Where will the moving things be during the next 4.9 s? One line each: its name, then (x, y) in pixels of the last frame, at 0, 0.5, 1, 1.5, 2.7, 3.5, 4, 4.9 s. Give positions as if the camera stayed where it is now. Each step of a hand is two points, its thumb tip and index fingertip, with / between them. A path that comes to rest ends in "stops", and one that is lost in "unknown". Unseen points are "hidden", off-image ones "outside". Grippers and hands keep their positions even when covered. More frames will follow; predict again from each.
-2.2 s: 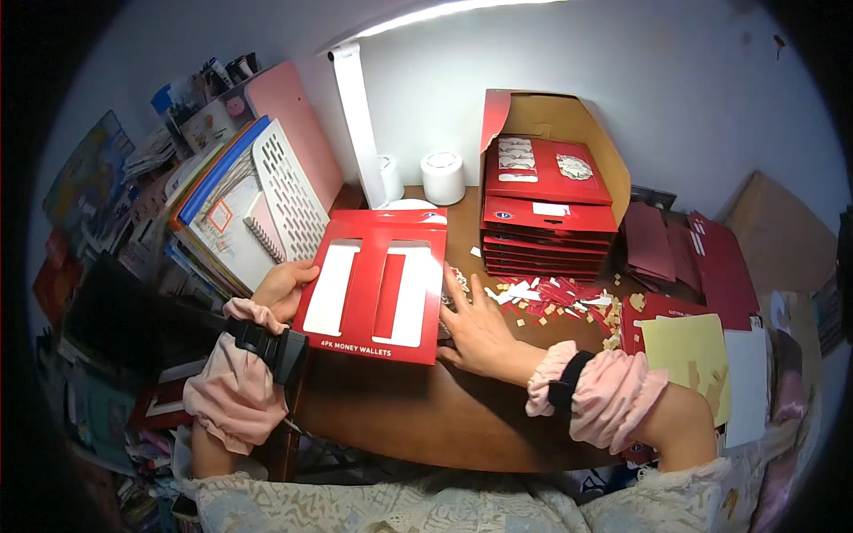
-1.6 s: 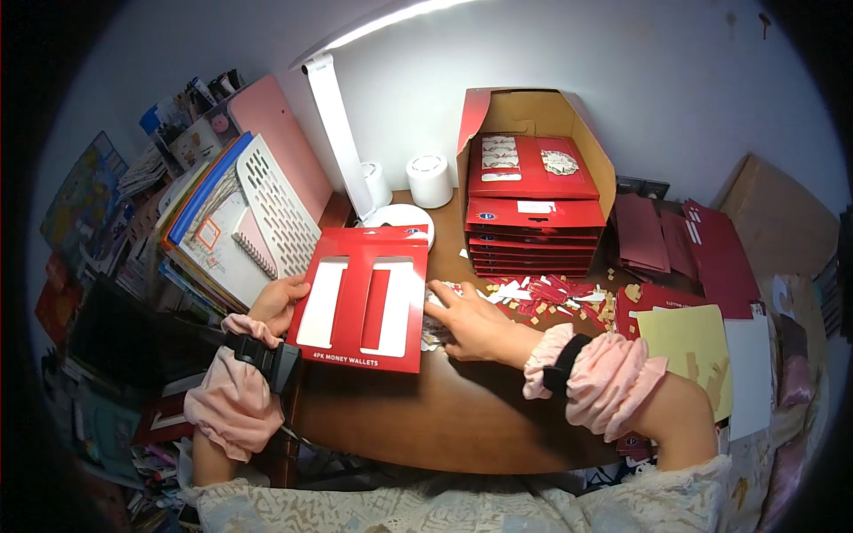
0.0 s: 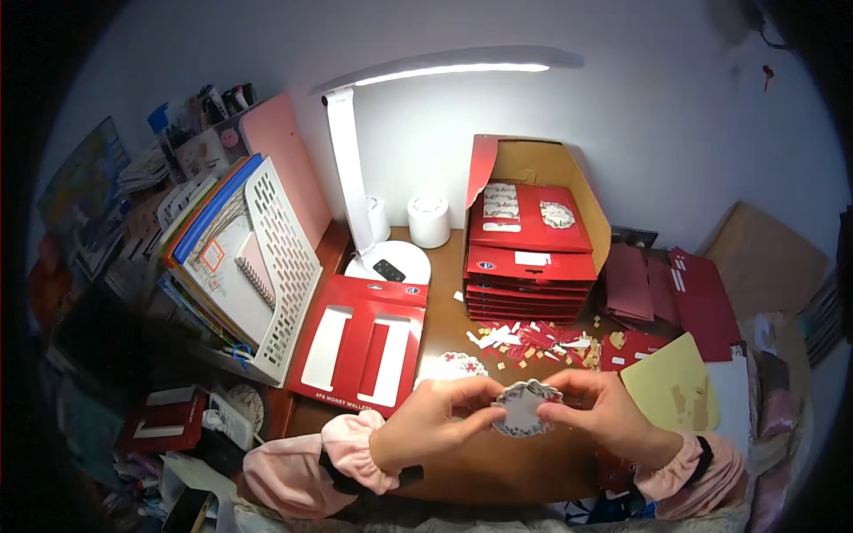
small stack of lacy paper tags: (524, 408) (567, 412) (572, 415) (559, 433) (554, 438) (533, 418) (520, 444) (491, 407)
left hand: (501, 415)/(505, 403) (541, 428)/(557, 404) (554, 449)/(563, 408) (549, 466)/(563, 399) (535, 472)/(549, 398) (508, 424)/(522, 393) (509, 448)/(525, 412) (471, 407)/(471, 393)
right hand: (539, 411)/(528, 396) (577, 408)/(568, 382) (549, 457)/(576, 378) (548, 480)/(558, 398) (548, 478)/(549, 401) (549, 457)/(560, 382) (537, 440)/(533, 403) (519, 421)/(516, 386)

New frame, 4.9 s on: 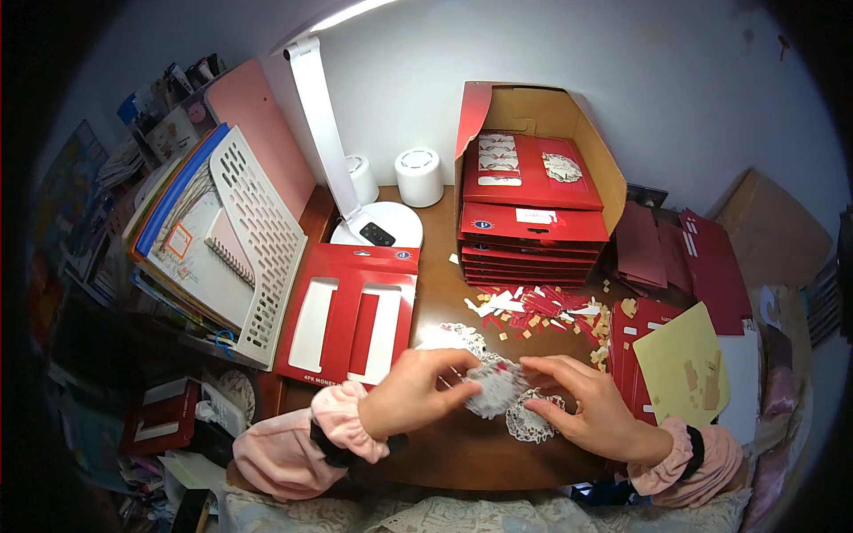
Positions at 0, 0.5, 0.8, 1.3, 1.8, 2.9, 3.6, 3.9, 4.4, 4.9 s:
small stack of lacy paper tags: (497, 388) (537, 401) (545, 407) (561, 403) (561, 412) (556, 431) (552, 435) (554, 440) (557, 437) (542, 415)
left hand: (475, 389)/(475, 372) (519, 424)/(524, 408) (525, 419)/(529, 399) (541, 425)/(550, 397) (542, 433)/(554, 403) (538, 462)/(548, 401) (532, 469)/(540, 406) (532, 472)/(539, 404) (534, 466)/(539, 399) (513, 433)/(527, 402)
right hand: (528, 405)/(525, 366) (566, 392)/(557, 367) (561, 406)/(563, 361) (553, 444)/(568, 366) (551, 446)/(567, 372) (550, 474)/(559, 389) (543, 477)/(551, 398) (547, 477)/(550, 403) (553, 473)/(552, 399) (563, 450)/(570, 381)

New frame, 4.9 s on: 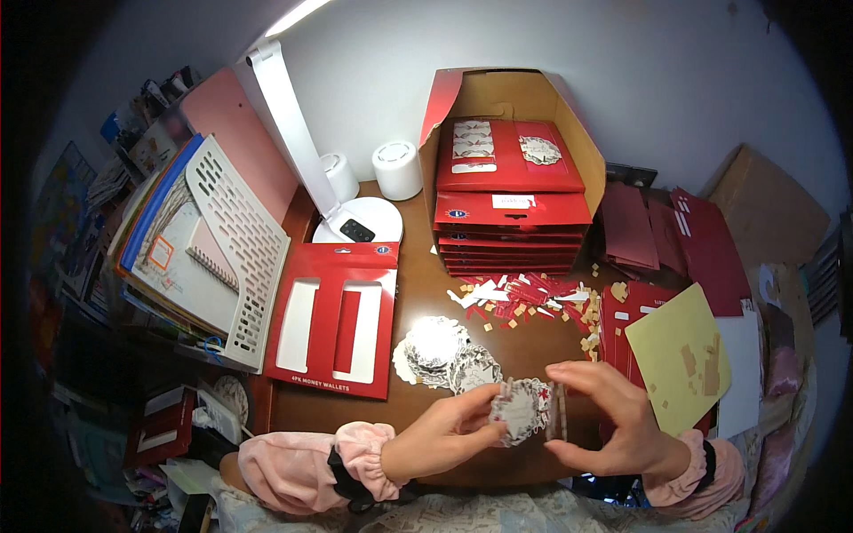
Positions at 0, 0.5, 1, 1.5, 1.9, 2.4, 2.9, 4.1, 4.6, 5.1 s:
small stack of lacy paper tags: (525, 409) (516, 403) (516, 405) (516, 405) (516, 405) (522, 390) (511, 376) (477, 364) (437, 337) (414, 320)
large pile of lacy paper tags: (433, 349) (433, 349) (439, 349) (427, 349) (433, 346) (446, 388) (469, 432) (460, 450) (461, 446) (471, 437)
left hand: (498, 427)/(513, 395) (485, 410)/(493, 374) (430, 377)/(442, 324) (468, 385)/(469, 350) (421, 323)/(416, 300) (447, 401)/(459, 354) (468, 439)/(468, 388) (479, 405)/(525, 400) (454, 398)/(498, 377) (435, 409)/(462, 371)
right hand: (550, 445)/(552, 373) (527, 436)/(527, 380) (533, 443)/(512, 383) (535, 441)/(510, 391) (533, 442)/(517, 387) (534, 418)/(507, 390) (480, 443)/(476, 393) (475, 474)/(474, 427) (478, 471)/(475, 419) (490, 457)/(486, 410)

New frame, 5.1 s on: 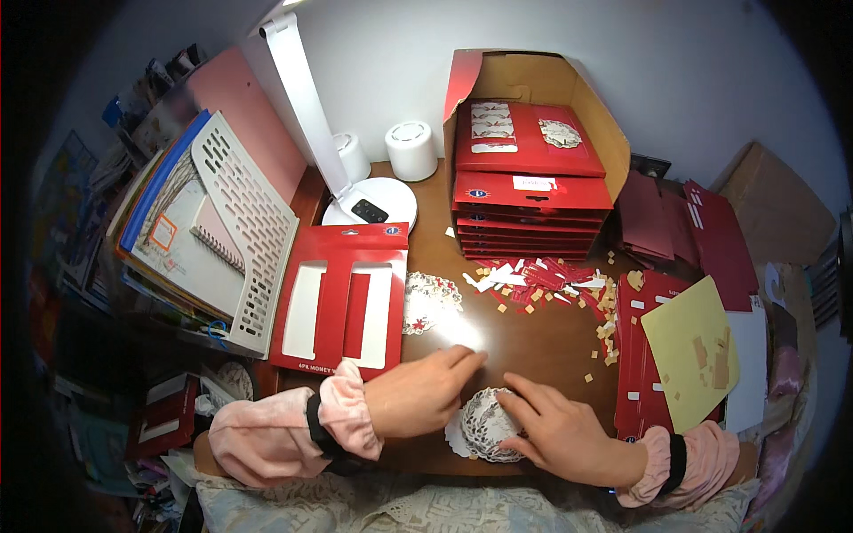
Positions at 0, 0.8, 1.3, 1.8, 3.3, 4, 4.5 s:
large pile of lacy paper tags: (489, 425) (503, 440) stops
small stack of lacy paper tags: hidden (538, 393) (543, 400) (548, 403) (544, 418) stops
left hand: (450, 396)/(478, 357) (521, 404)/(524, 391) (530, 412)/(531, 401) (532, 426)/(538, 400) (518, 456)/(536, 372) (533, 458)/(546, 372) (518, 459)/(539, 375)
right hand: (505, 446)/(503, 397) (537, 427)/(553, 362) (542, 438)/(554, 365) (545, 437)/(553, 365) (552, 470)/(556, 375) (539, 468)/(545, 383) (545, 475)/(550, 383)

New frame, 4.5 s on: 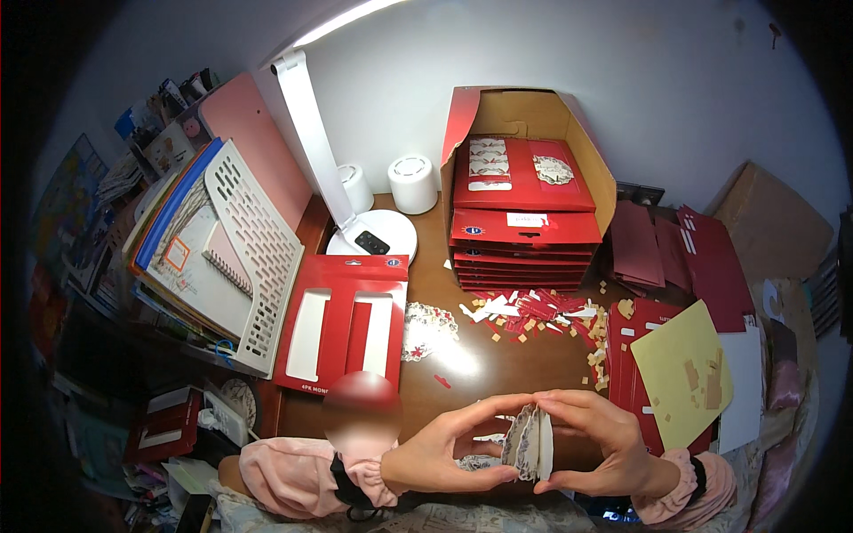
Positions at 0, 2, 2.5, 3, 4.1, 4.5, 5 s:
small stack of lacy paper tags: hidden (518, 422) (532, 439) (531, 453) (535, 462) (538, 459) (508, 434)
left hand: (507, 477)/(528, 399) (500, 429)/(508, 415) (512, 453)/(526, 412) (515, 472)/(533, 415) (514, 482)/(528, 422) (499, 478)/(524, 422) (515, 455)/(526, 421)
right hand: (532, 491)/(537, 406) (513, 457)/(524, 390) (527, 472)/(533, 403) (522, 489)/(531, 416) (527, 493)/(530, 427) (540, 500)/(545, 427) (508, 475)/(518, 403)

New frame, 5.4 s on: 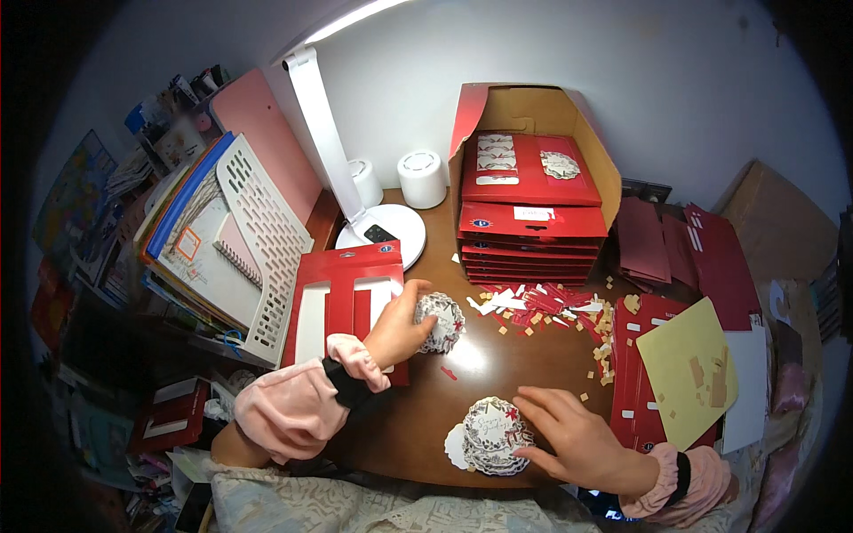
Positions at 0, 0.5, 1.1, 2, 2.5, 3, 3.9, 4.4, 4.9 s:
small stack of lacy paper tags: hidden (495, 424) (514, 422) (516, 422) (517, 424) (523, 433) (524, 424) stops
left hand: (433, 318)/(427, 287) (459, 386)/(469, 361) (492, 424)/(502, 410) (495, 424)/(495, 404) (501, 435)/(513, 416) (506, 449)/(520, 403) (504, 432)/(511, 430) (508, 444)/(521, 424) (509, 448)/(520, 404)
right hand: (519, 455)/(521, 400) (493, 458)/(496, 401) (514, 458)/(520, 388) (515, 456)/(522, 392) (516, 460)/(524, 389) (519, 471)/(526, 395) (531, 458)/(527, 392) (524, 465)/(531, 391) (515, 470)/(532, 385)

